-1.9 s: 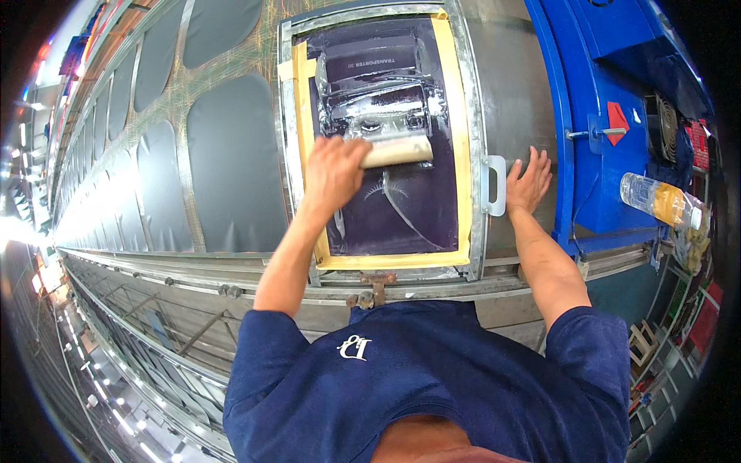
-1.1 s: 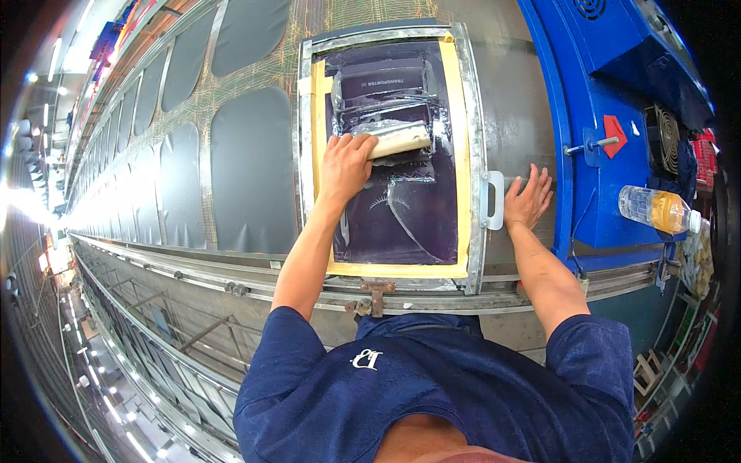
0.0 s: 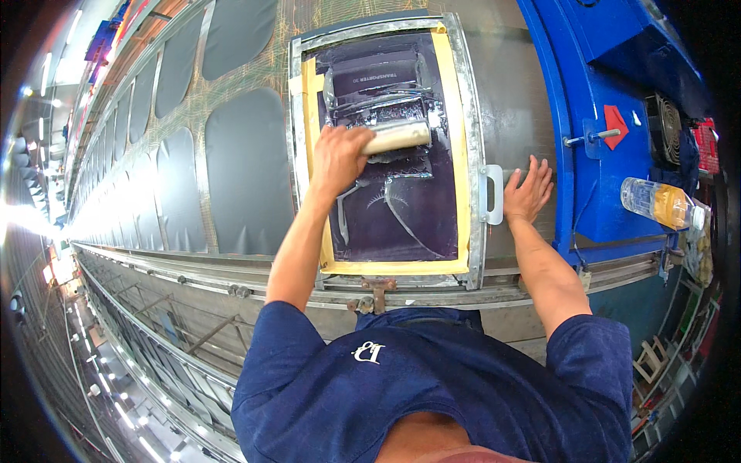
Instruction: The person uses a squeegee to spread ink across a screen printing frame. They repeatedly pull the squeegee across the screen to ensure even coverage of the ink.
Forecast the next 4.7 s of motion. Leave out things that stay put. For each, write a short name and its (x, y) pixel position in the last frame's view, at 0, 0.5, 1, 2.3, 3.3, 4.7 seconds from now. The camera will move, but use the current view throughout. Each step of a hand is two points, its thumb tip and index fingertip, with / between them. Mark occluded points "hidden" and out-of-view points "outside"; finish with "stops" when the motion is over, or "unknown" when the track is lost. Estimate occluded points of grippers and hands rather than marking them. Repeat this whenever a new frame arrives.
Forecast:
wooden-handled squeegee: (387, 139) (385, 140) (384, 145) (387, 175) (376, 121) (379, 132)
left hand: (362, 153)/(371, 134) (361, 157)/(371, 136) (363, 161)/(372, 143) (365, 190)/(376, 171) (358, 137)/(364, 118) (360, 150)/(370, 129)

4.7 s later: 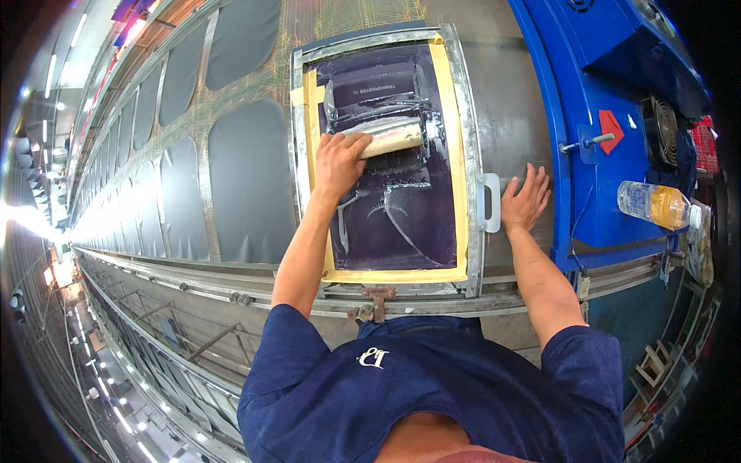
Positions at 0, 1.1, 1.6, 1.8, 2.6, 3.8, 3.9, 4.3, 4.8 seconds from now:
wooden-handled squeegee: (380, 142) (379, 135) (319, 142) (363, 116) (386, 148) (380, 122) (385, 133) (396, 106) (412, 116)
left hand: (361, 160)/(370, 139) (361, 152)/(364, 138) (331, 161)/(317, 164) (364, 140)/(352, 138) (366, 159)/(372, 145) (364, 131)/(366, 117) (369, 144)/(373, 131) (380, 118)/(383, 107) (396, 96)/(415, 99)

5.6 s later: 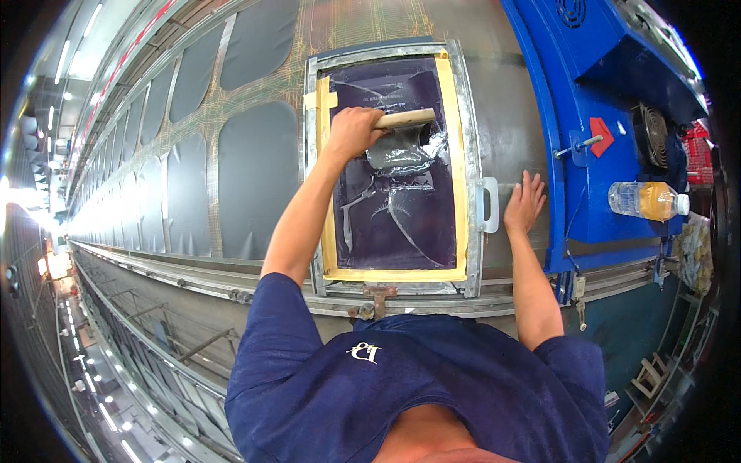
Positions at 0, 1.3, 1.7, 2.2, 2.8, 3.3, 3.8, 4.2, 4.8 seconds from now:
wooden-handled squeegee: (394, 120) (390, 132) (380, 138) (387, 164) (381, 166) (378, 164) (392, 143) stops
clear plastic bottle with yellow label: (647, 200) (548, 164) (489, 146) (452, 137) (439, 122) (431, 130) (546, 121) (660, 192) (661, 191)
left hand: (379, 132)/(377, 122) (371, 147)/(379, 131) (365, 154)/(368, 139) (362, 171)/(372, 156) (359, 173)/(367, 159) (357, 172)/(364, 157) (374, 156)/(379, 140) (373, 149)/(380, 133) (373, 148)/(380, 134)
right hand: (515, 184)/(525, 172) (523, 186)/(548, 156) (483, 170)/(500, 137) (471, 161)/(471, 128) (458, 118)/(448, 111) (451, 145)/(444, 119) (533, 141)/(553, 117) (651, 180)/(667, 190) (637, 181)/(656, 185)

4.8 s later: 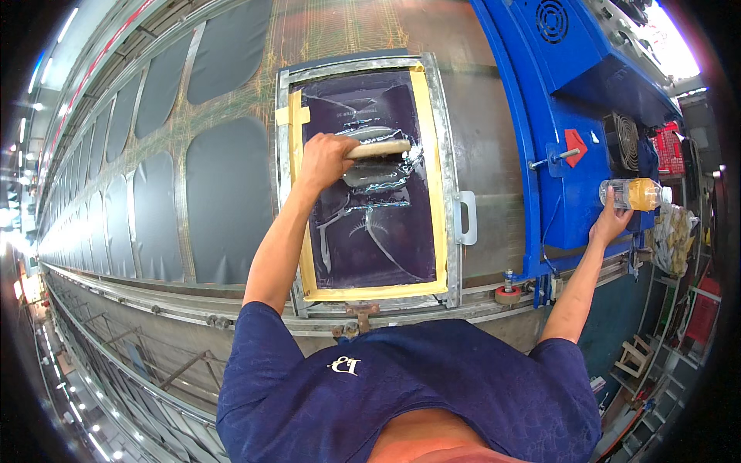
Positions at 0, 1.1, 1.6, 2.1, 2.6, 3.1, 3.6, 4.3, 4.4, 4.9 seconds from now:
wooden-handled squeegee: (369, 150) (375, 182) (373, 173) (368, 149) (370, 155) (360, 134) (371, 156) (366, 164) (365, 152) (366, 144)
left hand: (348, 160)/(356, 145) (353, 193)/(362, 175) (350, 182)/(361, 164) (348, 168)/(354, 151) (349, 164)/(356, 148) (341, 147)/(350, 132) (348, 171)/(356, 154) (343, 175)/(353, 156) (342, 166)/(351, 148) (346, 156)/(354, 142)
right hand: (611, 186)/(629, 188) (482, 205)/(493, 188) stops

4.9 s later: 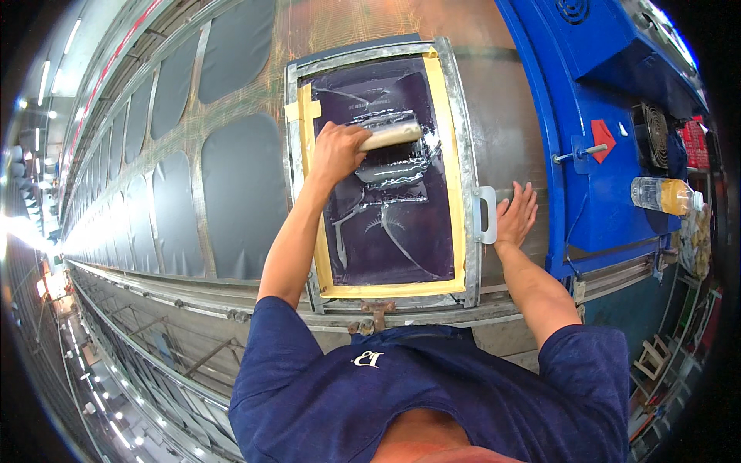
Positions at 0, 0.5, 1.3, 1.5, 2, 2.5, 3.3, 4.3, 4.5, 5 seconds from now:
wooden-handled squeegee: (381, 137) (377, 119) (381, 154) (379, 129) (391, 137) (369, 145) (357, 129) (370, 139) (372, 130) (377, 138)
left hand: (361, 150)/(368, 136) (357, 132)/(366, 119) (361, 162)/(368, 146) (361, 144)/(368, 130) (370, 139)/(381, 128) (350, 156)/(354, 143) (343, 144)/(344, 133) (348, 141)/(355, 130) (357, 149)/(357, 134) (356, 147)/(364, 132)

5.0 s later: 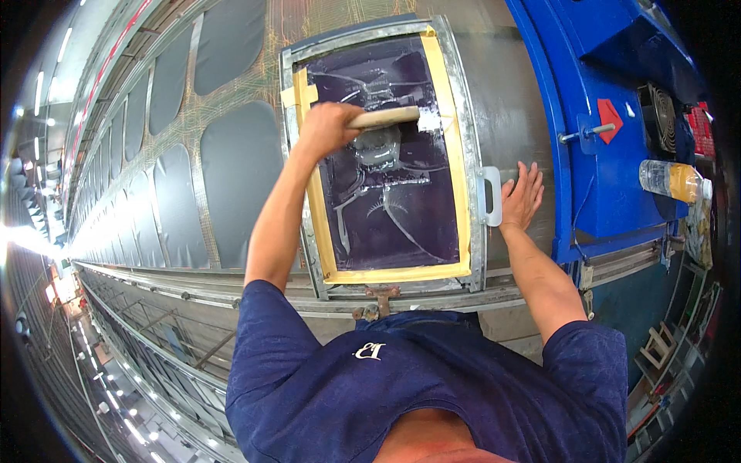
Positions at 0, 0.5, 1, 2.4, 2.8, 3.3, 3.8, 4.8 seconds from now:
wooden-handled squeegee: (376, 119) (372, 143) (376, 176) (375, 96) (397, 229) (392, 204) (365, 51) (399, 259)
left hand: (355, 129)/(362, 113) (354, 163)/(355, 146) (355, 189)/(358, 174) (357, 110)/(352, 98) (370, 234)/(373, 224) (363, 209)/(365, 198) (345, 68)/(341, 55) (367, 273)/(375, 257)
right hand: (511, 182)/(523, 162) (513, 152)/(515, 150) (483, 148)/(488, 149) (397, 103)/(402, 89) (423, 225)/(421, 215) (418, 204)/(420, 192) (388, 59)/(389, 44) (426, 240)/(432, 211)

